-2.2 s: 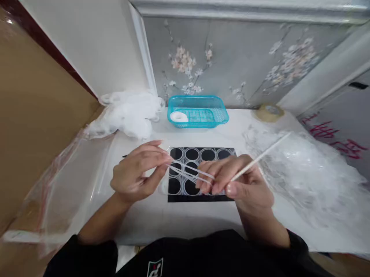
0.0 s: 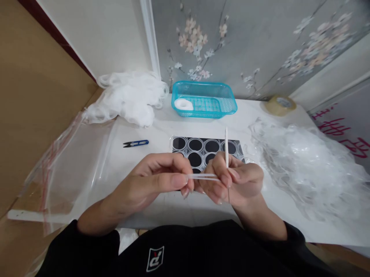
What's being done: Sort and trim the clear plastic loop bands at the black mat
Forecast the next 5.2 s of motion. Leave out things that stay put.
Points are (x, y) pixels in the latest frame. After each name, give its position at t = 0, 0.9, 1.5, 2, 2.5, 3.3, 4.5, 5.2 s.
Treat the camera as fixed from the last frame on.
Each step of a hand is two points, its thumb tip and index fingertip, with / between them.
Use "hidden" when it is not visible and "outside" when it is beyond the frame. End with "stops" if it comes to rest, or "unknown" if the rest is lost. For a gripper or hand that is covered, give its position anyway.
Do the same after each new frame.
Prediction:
bunch of clear loop bands: (201, 178) (177, 167) (98, 141) (160, 161) (345, 183) outside (318, 170) (305, 167)
flat white stick tool: (227, 152) (195, 157) (211, 149) stops
blue thread snips: (136, 143) (136, 143) (182, 148) (274, 158) hidden hidden outside (346, 164)
left hand: (190, 178)/(189, 193) (172, 165)/(168, 180) (71, 132)/(80, 162) (146, 151)/(141, 176) (356, 175)/(356, 196) outside (314, 157)/(319, 169) (306, 153)/(310, 164)
right hand: (232, 173)/(232, 189) (190, 172)/(197, 180) unknown

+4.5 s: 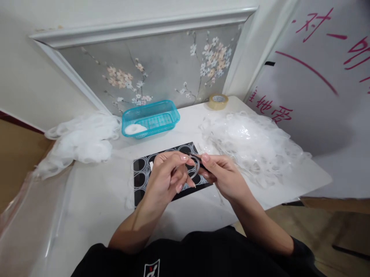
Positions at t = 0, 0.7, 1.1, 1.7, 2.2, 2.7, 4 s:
bunch of clear loop bands: (193, 165) (192, 164) (189, 160) (134, 148) (152, 157) (155, 158) (147, 151)
blue thread snips: (199, 158) (198, 156) (195, 154) (147, 131) (120, 122) (105, 120) (93, 119)
left hand: (188, 156)/(194, 164) (190, 154)/(195, 160) (186, 150)/(191, 157) (135, 143)/(136, 146) (148, 146)/(154, 154) (148, 152)/(154, 159) (143, 147)/(148, 156)
right hand: (202, 155)/(207, 177) (201, 154)/(205, 174) (199, 147)/(194, 162) (163, 125)/(148, 129) (159, 129)/(145, 138) (154, 147)/(161, 159) (160, 143)/(151, 145)

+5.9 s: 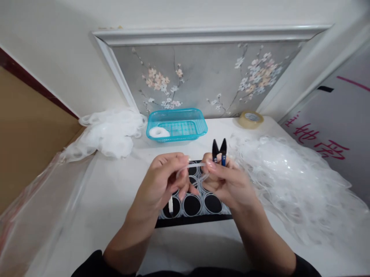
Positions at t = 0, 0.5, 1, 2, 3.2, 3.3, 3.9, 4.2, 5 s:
bunch of clear loop bands: (197, 171) (198, 173) (200, 150) (124, 163) (126, 191) (142, 195) (163, 201) hidden hidden
flat white stick tool: (171, 202) (171, 202) (171, 202) (171, 202) (171, 202) (168, 200) (186, 174) (188, 171) (187, 171)
blue thread snips: (220, 154) (233, 152) (211, 147) (153, 181) (119, 176) stops
left hand: (190, 158)/(187, 178) (179, 156)/(182, 182) (153, 147)/(194, 145) (118, 159)/(119, 167) (132, 189)/(132, 191) (140, 195)/(141, 197) (167, 198)/(169, 194) (165, 198)/(168, 195) (164, 197)/(169, 194)
right hand: (207, 163)/(210, 173) (219, 163)/(222, 173) (208, 148)/(212, 159) (152, 184)/(156, 180) (162, 189)/(172, 186) (166, 196)/(175, 194) (173, 174)/(179, 179) (173, 171)/(174, 171) (173, 177)/(173, 178)

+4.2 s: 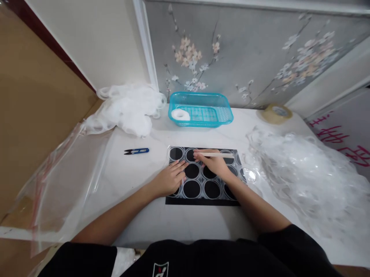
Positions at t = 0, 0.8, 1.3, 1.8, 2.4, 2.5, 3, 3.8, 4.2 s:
flat white stick tool: (215, 155) (213, 154) (203, 178) (218, 151) (193, 154) (192, 155) (191, 159) (192, 156) (196, 147)
clear plastic sheet with round holes: (202, 175) (202, 175) (202, 175) (202, 175) (202, 175) (202, 175) (202, 175) (202, 175) (201, 165)
right hand: (196, 153)/(194, 154) (194, 159)/(192, 160) (192, 166)/(187, 166) (203, 143)/(200, 143) (177, 158)/(176, 160) (177, 158)/(176, 160) (177, 160)/(174, 161) (177, 161)/(175, 161) (187, 141)/(184, 140)

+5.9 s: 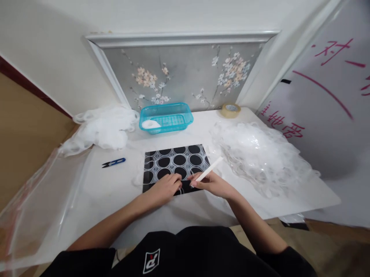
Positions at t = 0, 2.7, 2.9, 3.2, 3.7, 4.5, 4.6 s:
bunch of clear loop bands: hidden (174, 176) (178, 168) (168, 180) (164, 163) (176, 150) (179, 152)
flat white stick tool: (208, 170) (267, 144) (362, 97) (247, 135) (182, 176) stops
clear plastic sheet with round holes: (176, 165) (245, 171) (282, 117) hidden hidden hidden hidden
left hand: (178, 187)/(180, 189) (180, 165)/(188, 148) (179, 158)/(189, 150) (171, 159)/(177, 160) (172, 158)/(173, 159) (165, 157)/(164, 151) (164, 155)/(162, 149)
right hand: (191, 185)/(190, 186) (254, 162)/(253, 163) (292, 119)/(294, 124) (241, 143)/(240, 147) (175, 147)/(172, 150) (182, 145)/(173, 140) (182, 150)/(173, 142)

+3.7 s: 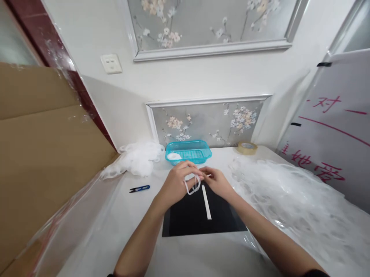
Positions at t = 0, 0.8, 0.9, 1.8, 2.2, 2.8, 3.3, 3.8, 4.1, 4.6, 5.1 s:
bunch of clear loop bands: (193, 184) (204, 172) (208, 173) (202, 193) (211, 192) hidden hidden hidden hidden (223, 168) (217, 174)
flat white stick tool: (206, 202) (206, 202) (206, 202) (211, 208) (213, 196) (222, 184) (226, 180) (228, 182) (229, 181) (231, 183) hidden
left hand: (203, 176)/(203, 178) (195, 177)/(194, 172) (195, 175)/(194, 170) (182, 190)/(182, 182) (194, 187)/(194, 179) (185, 190)/(189, 182) (209, 187)/(210, 178) (196, 193)/(199, 184) (190, 177)/(190, 169) (216, 203)/(221, 194) (212, 182)/(210, 176)
right hand: (202, 173)/(198, 176) (210, 168)/(202, 163) (210, 171)/(203, 164) (197, 194)/(201, 203) (205, 192)/(211, 201) (218, 180)/(218, 183) (220, 181)/(224, 188) (222, 180)/(224, 185) (222, 173)/(221, 175) (215, 159)/(213, 167) (211, 171)/(203, 164)

